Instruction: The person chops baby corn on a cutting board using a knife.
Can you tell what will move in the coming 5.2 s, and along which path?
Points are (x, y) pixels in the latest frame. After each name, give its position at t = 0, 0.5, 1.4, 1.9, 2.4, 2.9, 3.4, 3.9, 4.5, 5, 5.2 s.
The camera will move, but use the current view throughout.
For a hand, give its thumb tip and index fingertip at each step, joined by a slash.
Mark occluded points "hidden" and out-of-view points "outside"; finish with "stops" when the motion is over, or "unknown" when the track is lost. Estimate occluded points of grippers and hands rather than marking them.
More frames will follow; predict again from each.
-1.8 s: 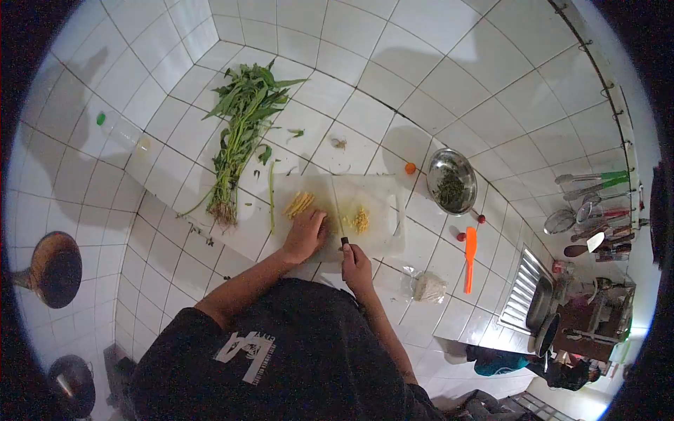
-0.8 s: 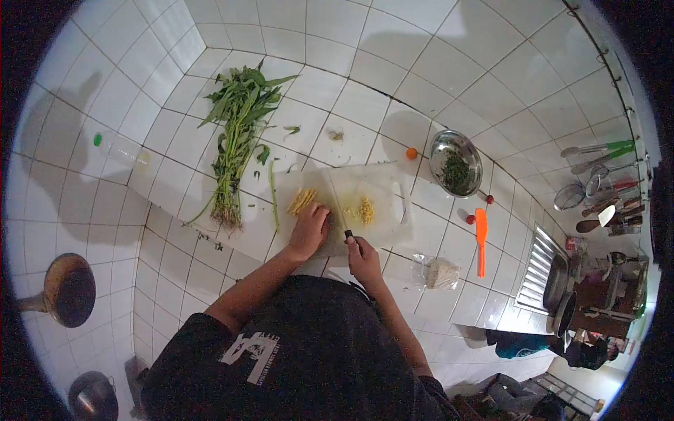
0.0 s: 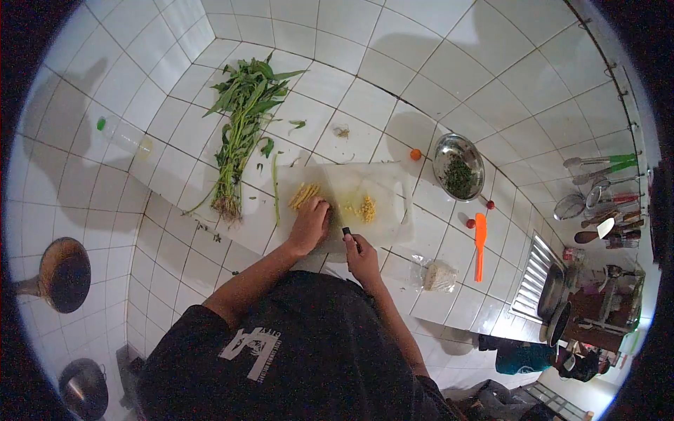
black-handled kitchen knife: (337, 209) (334, 211) (337, 208) (331, 208) (341, 213) (338, 212) (347, 212) (350, 216) (353, 216) (351, 222) (350, 223)
left hand: (325, 217)/(326, 205) (325, 218)/(326, 206) (324, 216)/(325, 205) (324, 218)/(325, 208) (324, 209)/(319, 210) (326, 211)/(319, 216) (354, 221)/(351, 211) (327, 233)/(324, 229) (318, 226)/(313, 225) (304, 201)/(300, 194) (299, 188)/(293, 184)
right hand: (348, 236)/(346, 240) (346, 238)/(341, 245) (348, 236)/(342, 242) (343, 233)/(342, 236) (349, 240)/(350, 241) (347, 239)/(350, 240) (351, 242)/(357, 239) (356, 250)/(361, 248) (359, 245)/(358, 248) stops

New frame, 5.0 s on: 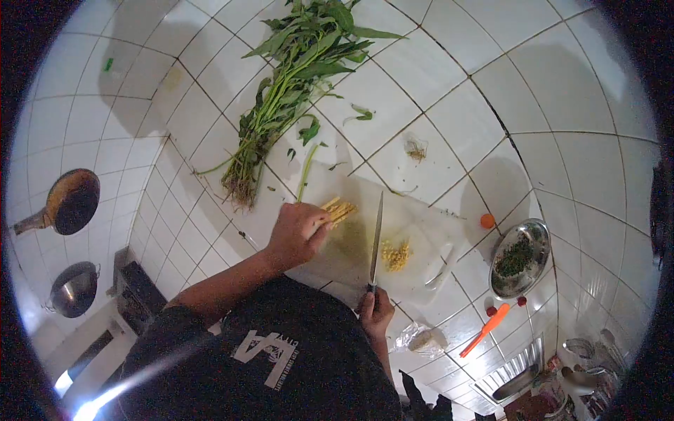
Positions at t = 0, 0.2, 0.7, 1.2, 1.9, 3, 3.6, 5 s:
black-handled kitchen knife: (375, 257) (373, 258) (374, 258) (366, 257) (372, 206) (361, 246) (380, 268) (368, 261)
left hand: (327, 228)/(325, 217) (328, 209)/(323, 199) (331, 209)/(328, 200) (319, 207)/(318, 200) (322, 201)/(323, 186) (333, 263)/(334, 254) (351, 262)/(356, 248) (357, 244)/(367, 234)
right hand: (368, 292)/(367, 288) (369, 292)/(367, 293) (369, 292)/(367, 294) (364, 292)/(365, 287) (368, 253)/(365, 250) (357, 285)/(354, 283) (368, 302)/(366, 299) (358, 289)/(364, 289)

